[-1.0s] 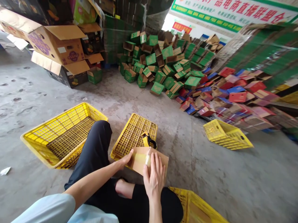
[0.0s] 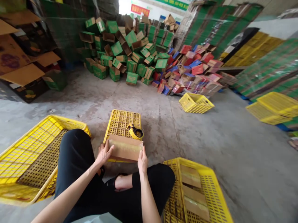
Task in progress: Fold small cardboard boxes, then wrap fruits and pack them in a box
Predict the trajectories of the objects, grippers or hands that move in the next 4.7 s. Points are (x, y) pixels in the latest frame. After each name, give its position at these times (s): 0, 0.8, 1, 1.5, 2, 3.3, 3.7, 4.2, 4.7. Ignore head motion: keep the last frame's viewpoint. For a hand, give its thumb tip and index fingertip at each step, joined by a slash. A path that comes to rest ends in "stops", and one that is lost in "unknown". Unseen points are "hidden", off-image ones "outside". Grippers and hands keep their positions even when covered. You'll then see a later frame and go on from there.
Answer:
right hand: (142, 151)/(143, 147) (136, 159)/(143, 152) (133, 158)/(140, 150) (130, 153)/(134, 145) (124, 149)/(129, 143) (141, 147)/(142, 147) (145, 146)/(142, 148) (139, 150)/(142, 145) (122, 149)/(124, 143)

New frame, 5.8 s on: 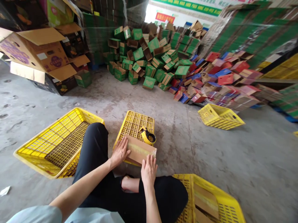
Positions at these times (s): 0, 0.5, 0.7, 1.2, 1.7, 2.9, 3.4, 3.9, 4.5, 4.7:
left hand: (130, 150)/(129, 140) (135, 156)/(134, 145) (134, 156)/(133, 145) (133, 153)/(132, 142) (129, 146)/(127, 137) (128, 144)/(125, 137) (140, 158)/(135, 144) (146, 165)/(144, 149) (135, 154)/(133, 142) (131, 152)/(127, 140)
right hand: (145, 159)/(147, 155) outside unknown

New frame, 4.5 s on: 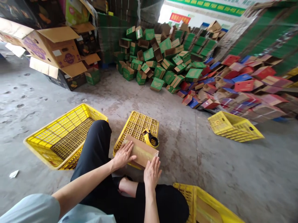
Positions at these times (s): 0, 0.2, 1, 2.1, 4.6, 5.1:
small taped brown cardboard box: (140, 152) (140, 153) (140, 153) (139, 153) (153, 160) (154, 158)
left hand: (136, 157)/(134, 144) (131, 154)/(128, 141) (123, 141)/(124, 138) (129, 149)/(129, 140) (166, 184)/(164, 159) (157, 175)/(155, 150)
right hand: (150, 162)/(155, 157) (150, 162)/(155, 157) (127, 148)/(129, 141) (147, 161)/(152, 156) (165, 162)/(168, 155) (164, 161)/(166, 154)

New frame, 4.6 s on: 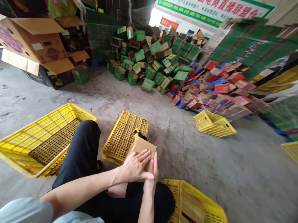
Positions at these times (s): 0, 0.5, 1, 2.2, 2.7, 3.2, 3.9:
small taped brown cardboard box: (142, 157) (142, 156) (143, 155) (141, 162) (137, 173) (121, 153) (120, 152)
left hand: (152, 179)/(152, 156) (144, 171)/(143, 148) (144, 171)/(144, 148) (128, 152)/(133, 147) unknown
right hand: (153, 159)/(156, 152) (152, 158)/(154, 151) (149, 158)/(153, 151) (150, 170)/(156, 161) (154, 188)/(159, 176) (137, 161)/(140, 153) (125, 157)/(128, 149)

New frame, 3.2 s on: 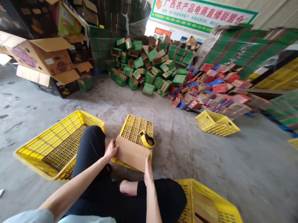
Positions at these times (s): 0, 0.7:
left hand: (118, 144)/(117, 141) (132, 158)/(135, 149)
right hand: (148, 160)/(149, 154) (136, 158)/(138, 151)

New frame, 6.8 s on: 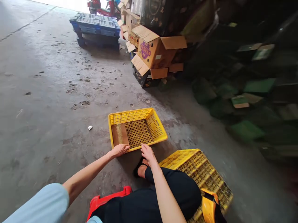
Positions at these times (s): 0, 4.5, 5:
left hand: (128, 148)/(129, 150) (211, 214)/(198, 196) outside/(196, 198)

